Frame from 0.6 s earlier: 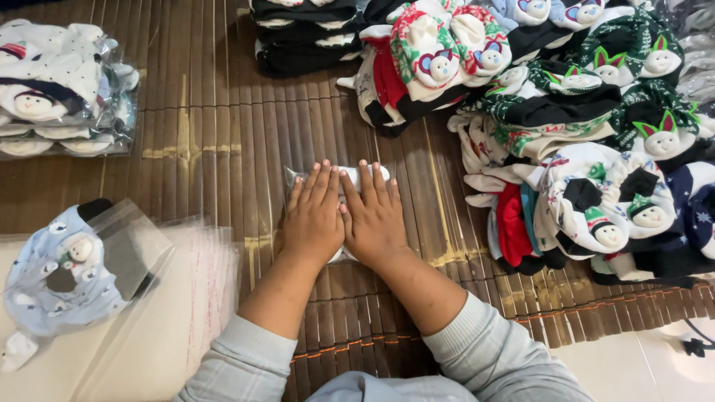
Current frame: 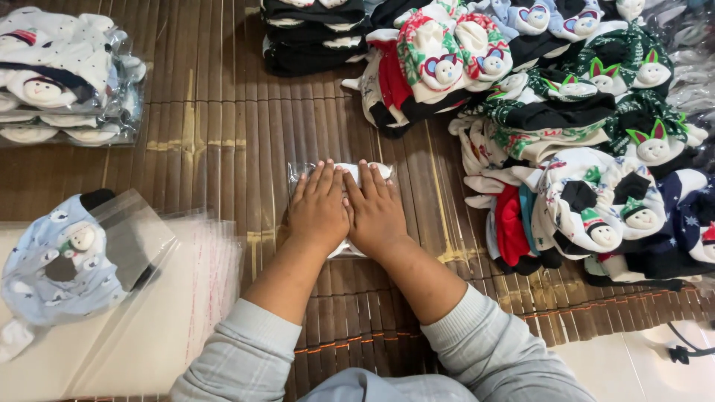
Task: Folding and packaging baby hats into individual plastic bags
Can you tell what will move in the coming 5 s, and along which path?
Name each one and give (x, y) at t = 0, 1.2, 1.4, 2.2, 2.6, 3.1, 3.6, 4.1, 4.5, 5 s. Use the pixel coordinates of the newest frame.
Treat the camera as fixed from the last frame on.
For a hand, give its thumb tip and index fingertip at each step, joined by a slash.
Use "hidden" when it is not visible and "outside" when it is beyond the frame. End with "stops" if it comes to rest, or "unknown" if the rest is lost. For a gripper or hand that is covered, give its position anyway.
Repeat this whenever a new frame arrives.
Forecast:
bagged white and pink baby hat set with red brim: (341, 209) (343, 210) (345, 211) (342, 210) (350, 213) (348, 211) (347, 214) (346, 216) (342, 218) (345, 225)
left hand: (342, 203)/(339, 169) (324, 183)/(317, 156) (313, 179)/(300, 153) (346, 196)/(322, 168) (347, 208)/(337, 175) (347, 217)/(339, 184) (341, 216)/(328, 177) (283, 237)/(262, 230) (289, 242)/(282, 237) (298, 243)/(286, 231)
right hand: (345, 203)/(347, 172) (357, 189)/(364, 158) (363, 185)/(362, 160) (348, 208)/(349, 172) (351, 212)/(352, 174) (351, 218)/(348, 185) (351, 219)/(347, 186) (334, 281)/(326, 213) (335, 273)/(328, 214) (338, 284)/(334, 231)

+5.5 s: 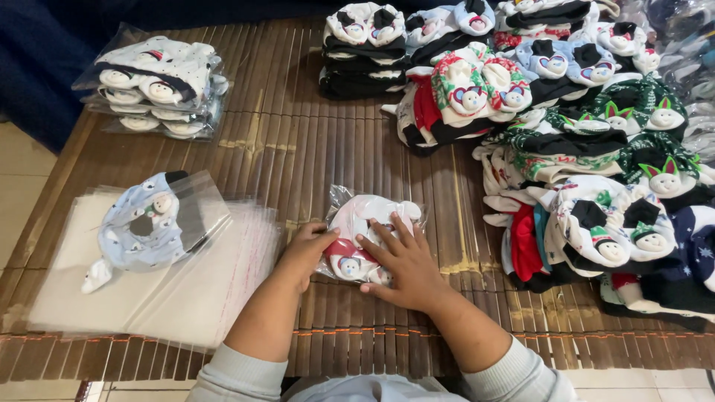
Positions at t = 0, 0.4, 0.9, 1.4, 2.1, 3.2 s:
bagged white and pink baby hat set with red brim: (369, 237) (361, 234) (190, 161) (116, 183) (135, 183) (169, 161)
stack of bagged white and navy baby hat sets: (158, 86) (158, 86) (158, 86) (158, 86) (163, 79) (172, 59)
left hand: (335, 228)/(322, 226) (332, 226)/(325, 214) (125, 163)/(129, 147) (46, 185)/(50, 176) (88, 181)/(85, 174) (122, 159)/(118, 152)
right hand: (359, 291)/(357, 238) (352, 296)/(352, 235) (331, 276)/(330, 221) (205, 164)/(177, 122) (178, 115)/(136, 102) (214, 106)/(169, 82)

